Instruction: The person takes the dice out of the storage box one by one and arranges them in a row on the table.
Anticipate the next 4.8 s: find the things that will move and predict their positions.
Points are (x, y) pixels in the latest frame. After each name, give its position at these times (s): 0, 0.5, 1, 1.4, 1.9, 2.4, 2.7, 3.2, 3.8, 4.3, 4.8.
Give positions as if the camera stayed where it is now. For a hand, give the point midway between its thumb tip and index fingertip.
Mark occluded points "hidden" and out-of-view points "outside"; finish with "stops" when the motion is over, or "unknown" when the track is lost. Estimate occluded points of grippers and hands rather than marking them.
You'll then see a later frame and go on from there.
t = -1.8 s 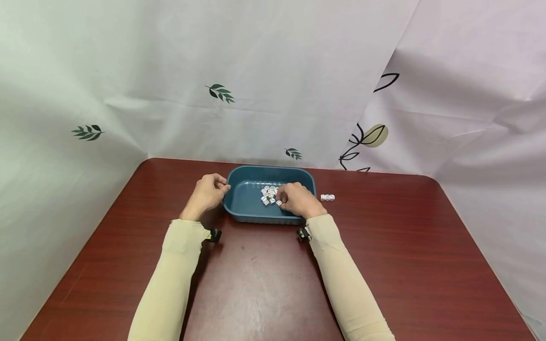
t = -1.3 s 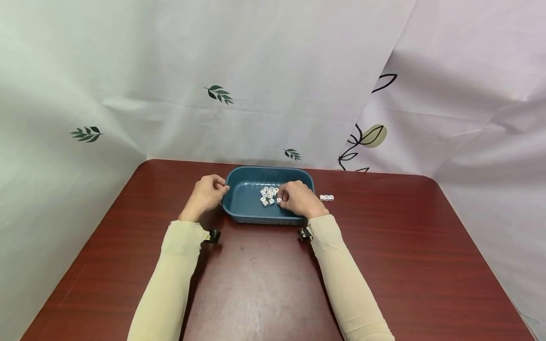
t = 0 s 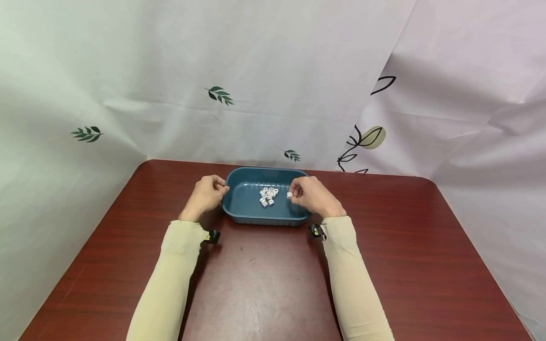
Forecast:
small white die: (290, 195) (298, 192) (307, 190) (312, 188) (323, 186) (330, 187) (333, 188) (336, 192) (337, 197) stops
right hand: (287, 199) (296, 196) (305, 194) (310, 192) (323, 190) (331, 190) (334, 191) (335, 195) (337, 201) stops

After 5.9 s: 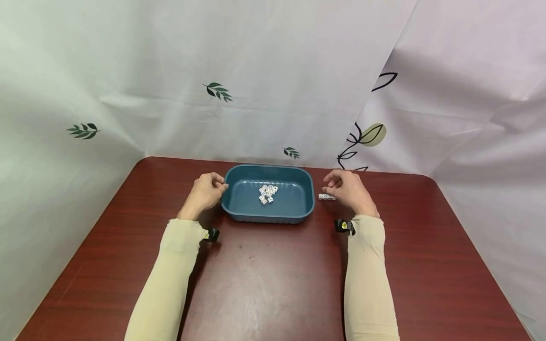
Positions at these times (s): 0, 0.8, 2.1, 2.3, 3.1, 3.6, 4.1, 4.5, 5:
small white die: (270, 199) (270, 199) (270, 199) (270, 199) (271, 201) (275, 196) (283, 192) (286, 191) (291, 190)
right hand: (322, 187) (299, 185) (269, 198) (268, 200) (266, 204) (271, 199) (280, 195) (283, 195) (288, 195)

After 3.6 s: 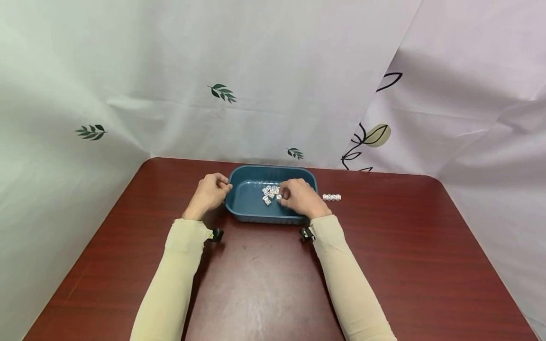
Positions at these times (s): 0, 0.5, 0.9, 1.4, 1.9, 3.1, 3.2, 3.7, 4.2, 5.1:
small white die: (279, 197) (287, 193) (290, 192) (294, 191) (300, 189) (323, 184) (326, 184) (337, 184) (344, 187) (345, 195)
right hand: (274, 199) (284, 195) (287, 196) (292, 195) (299, 193) (321, 188) (325, 188) (336, 189) (343, 191) (345, 198)

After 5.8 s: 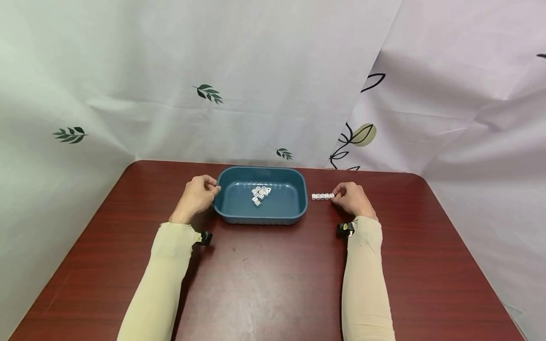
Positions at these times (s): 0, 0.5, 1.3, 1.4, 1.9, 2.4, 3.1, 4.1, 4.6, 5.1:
right hand: (333, 199) (332, 198) (325, 188) (321, 187) (307, 185) (289, 187) (269, 194) (256, 207) stops

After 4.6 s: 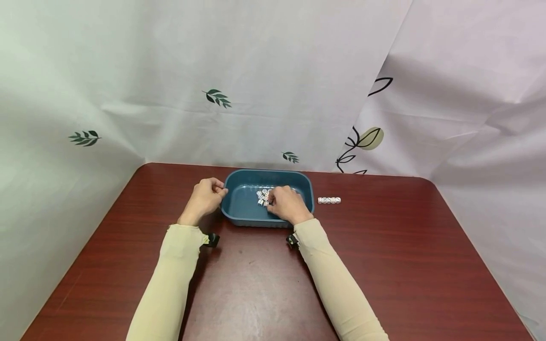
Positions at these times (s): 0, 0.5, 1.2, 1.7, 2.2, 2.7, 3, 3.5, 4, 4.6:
small white die: (266, 204) (268, 204) (275, 199) (280, 199) (286, 195) (292, 192) (297, 190) (304, 190) (312, 187) (327, 186)
right hand: (264, 207) (263, 208) (270, 203) (275, 201) (281, 199) (288, 196) (294, 194) (300, 194) (309, 192) (325, 191)

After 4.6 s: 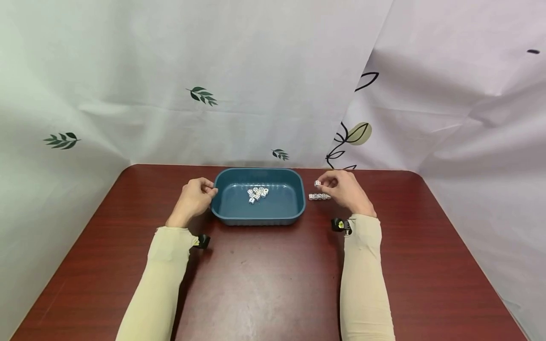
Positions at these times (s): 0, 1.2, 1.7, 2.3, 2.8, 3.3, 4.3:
small white die: (317, 183) (335, 186) (336, 194) stops
right hand: (316, 188) (334, 190) (335, 196) (333, 198) (333, 198) (333, 195) (306, 182)

